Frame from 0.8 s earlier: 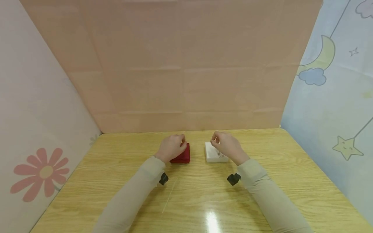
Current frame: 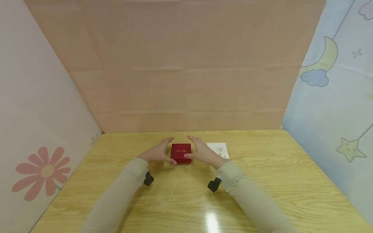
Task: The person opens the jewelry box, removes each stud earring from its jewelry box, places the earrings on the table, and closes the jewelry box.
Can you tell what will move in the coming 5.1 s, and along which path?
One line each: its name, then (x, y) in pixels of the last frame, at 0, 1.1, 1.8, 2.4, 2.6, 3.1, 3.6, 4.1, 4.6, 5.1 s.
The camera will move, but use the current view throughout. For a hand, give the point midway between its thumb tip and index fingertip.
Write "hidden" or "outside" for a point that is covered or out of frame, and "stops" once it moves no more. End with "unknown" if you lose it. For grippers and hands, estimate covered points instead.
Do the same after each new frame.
red jewelry box lid: (181, 151) (182, 152) (192, 168) stops
red jewelry box base with black insert: (181, 162) (182, 161) (192, 179) (194, 182) (194, 182) (189, 178) stops
left hand: (178, 150) (181, 156) (191, 174) (192, 175) (189, 177) stops
right hand: (188, 147) (187, 154) (198, 172) (200, 175) (200, 175) (200, 175) (192, 174) (189, 175) stops

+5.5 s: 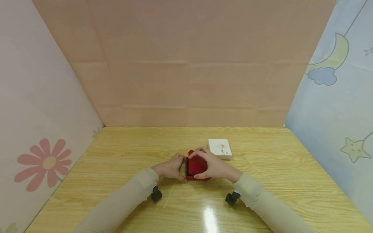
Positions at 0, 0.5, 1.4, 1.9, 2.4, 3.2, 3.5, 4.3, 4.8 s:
red jewelry box lid: (198, 164) (228, 139) (244, 146) (243, 147) (249, 146) stops
right hand: (194, 169) (228, 139) (243, 145) (242, 147) (235, 133) (207, 166) (206, 170) stops

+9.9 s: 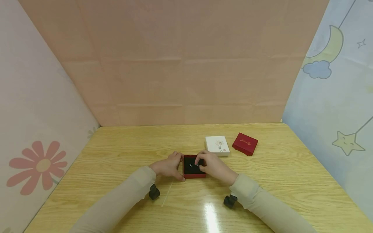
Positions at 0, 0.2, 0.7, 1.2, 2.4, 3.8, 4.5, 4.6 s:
small silver stud earring: (198, 165) (198, 165) (197, 165) (197, 165) (197, 166) (213, 166) (211, 173) (211, 173)
right hand: (200, 168) (200, 169) (200, 169) (200, 169) (200, 169) (217, 169) (214, 176) (214, 176)

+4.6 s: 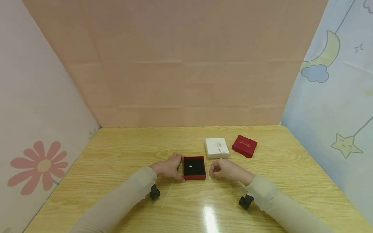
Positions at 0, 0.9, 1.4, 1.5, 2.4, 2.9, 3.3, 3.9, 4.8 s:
right hand: (214, 177) (215, 178) (215, 177) (214, 175) (193, 170) stops

